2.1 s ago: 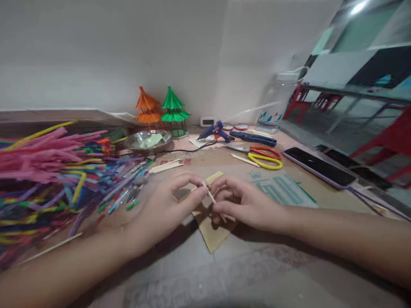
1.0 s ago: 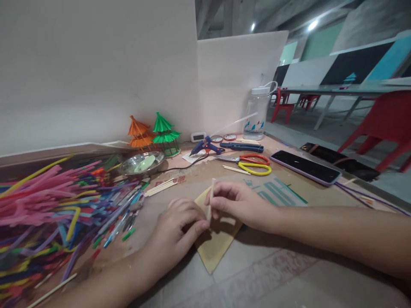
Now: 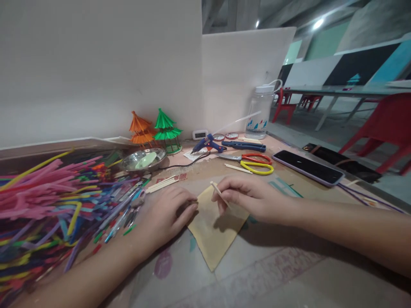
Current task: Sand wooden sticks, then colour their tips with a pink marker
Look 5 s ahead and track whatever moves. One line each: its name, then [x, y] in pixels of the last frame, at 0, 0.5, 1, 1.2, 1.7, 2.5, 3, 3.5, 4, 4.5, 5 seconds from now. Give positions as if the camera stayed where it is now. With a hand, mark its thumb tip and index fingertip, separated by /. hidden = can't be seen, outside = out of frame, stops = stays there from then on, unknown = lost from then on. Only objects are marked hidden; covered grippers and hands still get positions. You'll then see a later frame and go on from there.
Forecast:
thin wooden stick: [220, 195] [223, 196] [219, 190] [217, 196] [215, 202] [213, 203] [213, 201] [214, 197] [218, 185] [201, 208] [206, 218]
left hand: [196, 205]/[197, 206] [196, 205]/[197, 206] [202, 220]/[208, 206] [201, 220]/[210, 208] [205, 228]/[209, 210] [204, 228]/[209, 212] [204, 227]/[208, 212] [204, 228]/[208, 211] [207, 220]/[208, 207] [199, 208]/[192, 218] [200, 207]/[202, 214]
right hand: [219, 195]/[217, 206] [215, 192]/[216, 203] [215, 192]/[212, 189] [214, 196]/[215, 206] [211, 207]/[215, 214] [211, 210]/[211, 215] [210, 210]/[211, 214] [211, 210]/[212, 215] [209, 197]/[210, 197] [209, 210]/[205, 211] [207, 223]/[207, 234]

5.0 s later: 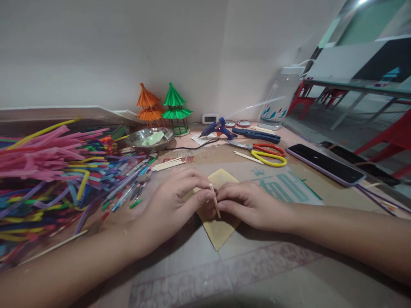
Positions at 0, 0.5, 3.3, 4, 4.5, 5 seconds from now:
thin wooden stick: hidden hidden [203, 170] [216, 185] [214, 186] [213, 189]
left hand: [211, 189]/[211, 197] [211, 187]/[210, 197] [203, 179]/[208, 183] [213, 191]/[217, 197] [213, 190]/[215, 197] [214, 188]/[213, 202]
right hand: [216, 206]/[214, 216] [213, 206]/[217, 209] [255, 195]/[256, 208] [217, 181]/[215, 183] [220, 187]/[211, 187] [215, 185]/[206, 182]

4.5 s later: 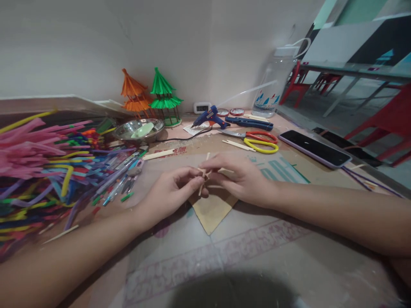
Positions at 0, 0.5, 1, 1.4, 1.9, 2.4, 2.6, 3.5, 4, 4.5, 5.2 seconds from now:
thin wooden stick: [204, 175] [204, 178] [206, 172] [215, 169] [218, 173] [220, 177] [217, 173] [222, 167] [219, 165] [220, 162] [220, 160]
left hand: [204, 178]/[206, 186] [205, 177]/[204, 190] [202, 174]/[205, 182] [202, 192]/[206, 180] [209, 198]/[207, 183] [209, 197]/[207, 185] [208, 197]/[207, 184] [207, 197]/[207, 183] [208, 197]/[207, 183] [207, 198]/[210, 186] [202, 200]/[213, 193]
right hand: [210, 175]/[201, 176] [206, 173]/[198, 172] [209, 168]/[206, 170] [210, 172]/[216, 175] [214, 179]/[217, 186] [211, 181]/[215, 187] [210, 182]/[214, 187] [215, 168]/[220, 178] [211, 169]/[218, 178] [215, 159]/[222, 167] [213, 158]/[219, 166]

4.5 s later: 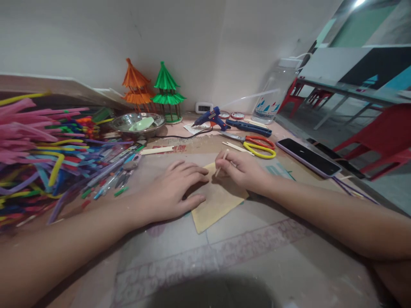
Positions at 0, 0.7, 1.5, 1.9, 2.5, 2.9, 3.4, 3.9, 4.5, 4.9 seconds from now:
thin wooden stick: [222, 163] [221, 161] [229, 154] [236, 156] [221, 163] [221, 160] [220, 163] [223, 163] [229, 154] [205, 179]
left hand: [205, 198]/[209, 186] [200, 200]/[211, 194] [203, 201]/[209, 193] [202, 201]/[209, 193] [201, 201]/[208, 194] [201, 200]/[208, 194] [202, 200]/[209, 194] [201, 199]/[208, 193] [203, 199]/[210, 190] [200, 177]/[193, 185]
right hand: [217, 159]/[222, 168] [215, 159]/[219, 167] [223, 144]/[228, 157] [228, 147]/[232, 161] [216, 162]/[220, 169] [215, 162]/[219, 168] [214, 164]/[218, 171] [219, 155]/[223, 163] [227, 146]/[227, 156] [209, 184]/[210, 183]

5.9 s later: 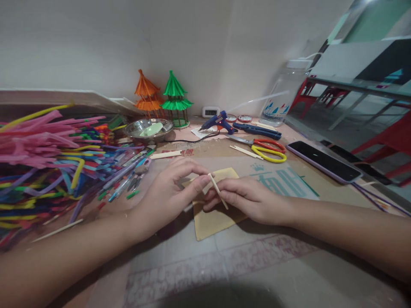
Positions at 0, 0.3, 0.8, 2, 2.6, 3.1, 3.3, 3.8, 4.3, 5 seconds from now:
thin wooden stick: [218, 191] [219, 188] [238, 149] hidden hidden hidden hidden hidden hidden hidden
thin wooden stick: hidden hidden hidden hidden [172, 151] [217, 186] [217, 185] [244, 180] [228, 174] [223, 171]
left hand: [208, 177]/[208, 182] [203, 175]/[205, 181] [164, 154]/[165, 156] [162, 155]/[162, 157] [169, 156]/[168, 159] [213, 188]/[214, 194] [215, 192]/[215, 193] [213, 189]/[211, 192] [210, 201]/[211, 190] [212, 202]/[211, 193]
right hand: [217, 195]/[208, 209] [218, 190]/[212, 204] [238, 154]/[235, 150] [238, 156]/[232, 155] [238, 156]/[232, 154] [225, 193]/[209, 181] [223, 193]/[206, 180] [228, 178]/[218, 178] [222, 176]/[226, 183] [218, 178]/[222, 186]

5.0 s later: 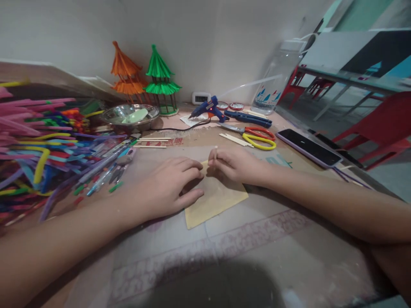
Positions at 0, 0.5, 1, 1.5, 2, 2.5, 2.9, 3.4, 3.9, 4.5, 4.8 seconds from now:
thin wooden stick: [214, 159] [226, 144] [227, 147] [221, 164] [211, 172] [210, 179] [212, 171] [213, 173] [171, 247] [219, 153] [207, 169]
yellow sandpaper square: [212, 192] [215, 192] [227, 192] [229, 181] [229, 184] [229, 184] [229, 184] [229, 184] [221, 174] [222, 179] [222, 179]
left hand: [203, 191]/[202, 183] [206, 194]/[205, 182] [209, 209]/[213, 190] [208, 193]/[207, 170] [210, 202]/[205, 177] [210, 201]/[205, 179] [209, 202]/[206, 177] [210, 202]/[207, 177] [197, 173]/[201, 166] [203, 184]/[202, 168] [211, 198]/[204, 175]
right hand: [209, 167]/[214, 175] [217, 148]/[219, 153] [222, 143]/[222, 151] [214, 161]/[218, 172] [205, 177]/[209, 183] [203, 179]/[209, 186] [203, 177]/[209, 185] [203, 179]/[209, 187] [170, 255]/[176, 258] [207, 151]/[211, 164] [201, 168]/[205, 179]

